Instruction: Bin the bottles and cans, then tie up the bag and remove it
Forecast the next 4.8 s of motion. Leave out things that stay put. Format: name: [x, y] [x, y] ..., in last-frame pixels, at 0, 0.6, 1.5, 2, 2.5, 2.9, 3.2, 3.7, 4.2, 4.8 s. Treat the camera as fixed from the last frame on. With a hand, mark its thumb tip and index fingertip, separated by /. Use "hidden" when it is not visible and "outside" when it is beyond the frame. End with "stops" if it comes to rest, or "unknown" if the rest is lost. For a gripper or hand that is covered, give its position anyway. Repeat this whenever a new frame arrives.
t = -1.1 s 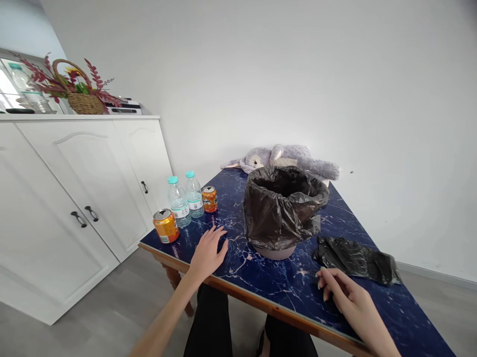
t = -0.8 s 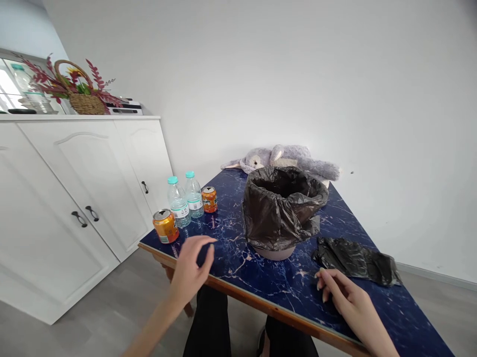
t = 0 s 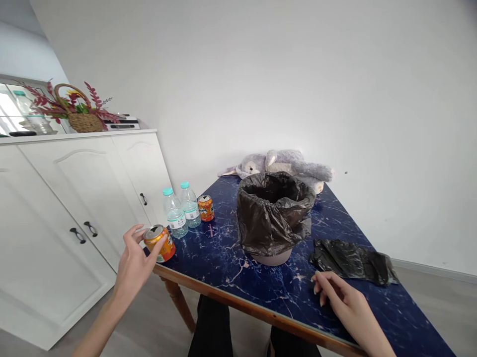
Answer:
clear water bottle with teal cap: [175, 214] [175, 214] [175, 214] [179, 217] [192, 207] [216, 169] [239, 154] [252, 197] hidden hidden
clear water bottle with teal cap: [190, 206] [190, 206] [190, 206] [190, 206] [190, 206] [190, 206] [190, 206] [190, 206] [190, 206] [264, 182]
left hand: [167, 238]/[144, 225] [171, 232]/[153, 221] [173, 192]/[160, 182] [184, 196]/[178, 189] [191, 190]/[185, 185] [206, 153]/[195, 134] [227, 144]/[215, 128] [225, 178]/[221, 170] [191, 190]/[190, 183] [260, 172]/[264, 161]

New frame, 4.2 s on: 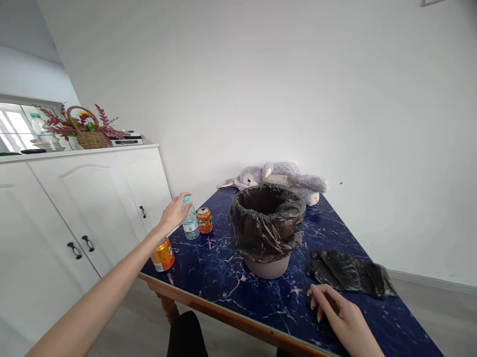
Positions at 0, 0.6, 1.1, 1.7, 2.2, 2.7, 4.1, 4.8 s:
orange soda can: [204, 221] [204, 221] [204, 221] [205, 224] [245, 187] hidden hidden hidden
clear water bottle with teal cap: [190, 219] [246, 198] hidden hidden hidden hidden hidden hidden
left hand: [191, 203]/[191, 196] [252, 188]/[256, 178] [218, 191]/[221, 188] [212, 220]/[209, 212] [249, 189]/[242, 164] [181, 232]/[175, 221] [225, 241]/[229, 231] [228, 271]/[226, 255]

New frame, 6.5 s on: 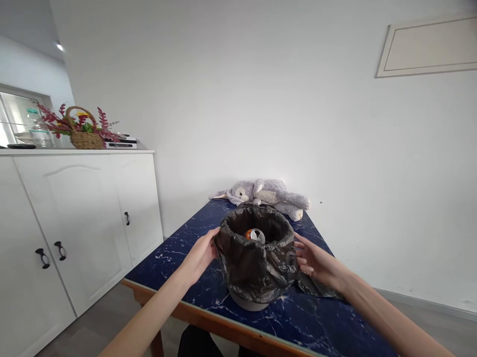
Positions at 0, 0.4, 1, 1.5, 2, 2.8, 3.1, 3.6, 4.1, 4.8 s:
black bin liner bag: [256, 258] [262, 239] [264, 240] [264, 271] [262, 251] [262, 227] [263, 231] [272, 258] stops
left hand: [221, 228]/[225, 235] [220, 208]/[218, 206] [186, 230]/[174, 228] [183, 284]/[188, 278] unknown
right hand: [290, 235]/[295, 249] [303, 220]/[301, 219] [364, 244]/[362, 236] [349, 305]/[338, 297] [304, 259]/[297, 241] [329, 201]/[334, 214] [346, 211]/[348, 224] [363, 248]/[348, 256] [324, 255]/[341, 272] [356, 283]/[355, 292]

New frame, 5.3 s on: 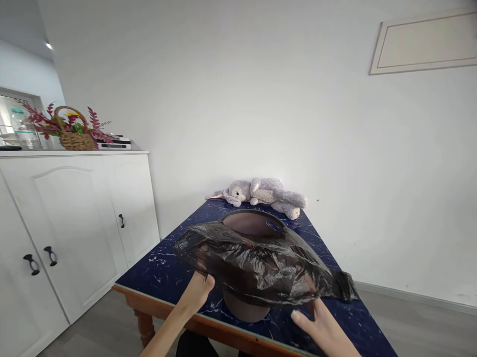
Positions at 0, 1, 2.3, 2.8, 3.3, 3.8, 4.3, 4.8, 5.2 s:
black bin liner bag: [255, 263] [254, 226] [249, 231] [249, 218] [257, 222] [259, 232] [255, 231] [251, 235] [248, 237]
right hand: [290, 302]/[287, 278] [269, 190]/[268, 207] [242, 194]/[251, 210] [227, 217]/[226, 225] [243, 189]/[242, 217] [257, 221]/[252, 231] [278, 217]/[253, 203] [267, 210]/[244, 178] [269, 221]/[234, 194]

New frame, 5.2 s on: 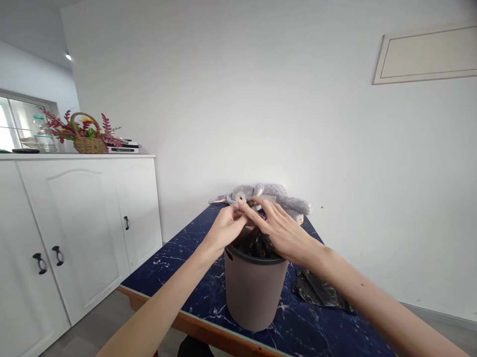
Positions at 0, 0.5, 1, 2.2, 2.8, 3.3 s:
black bin liner bag: [255, 241] [254, 241] [256, 242] [325, 210] [313, 240] [313, 240]
left hand: [256, 209]/[256, 213] [245, 212]/[238, 221] [234, 200]/[233, 207] [215, 276]/[214, 269] [215, 290]/[217, 288] [217, 291]/[219, 286]
right hand: [275, 226]/[242, 199] [266, 246]/[249, 222] [267, 239]/[257, 221] [345, 193]/[344, 193] [288, 244]/[281, 237] unknown

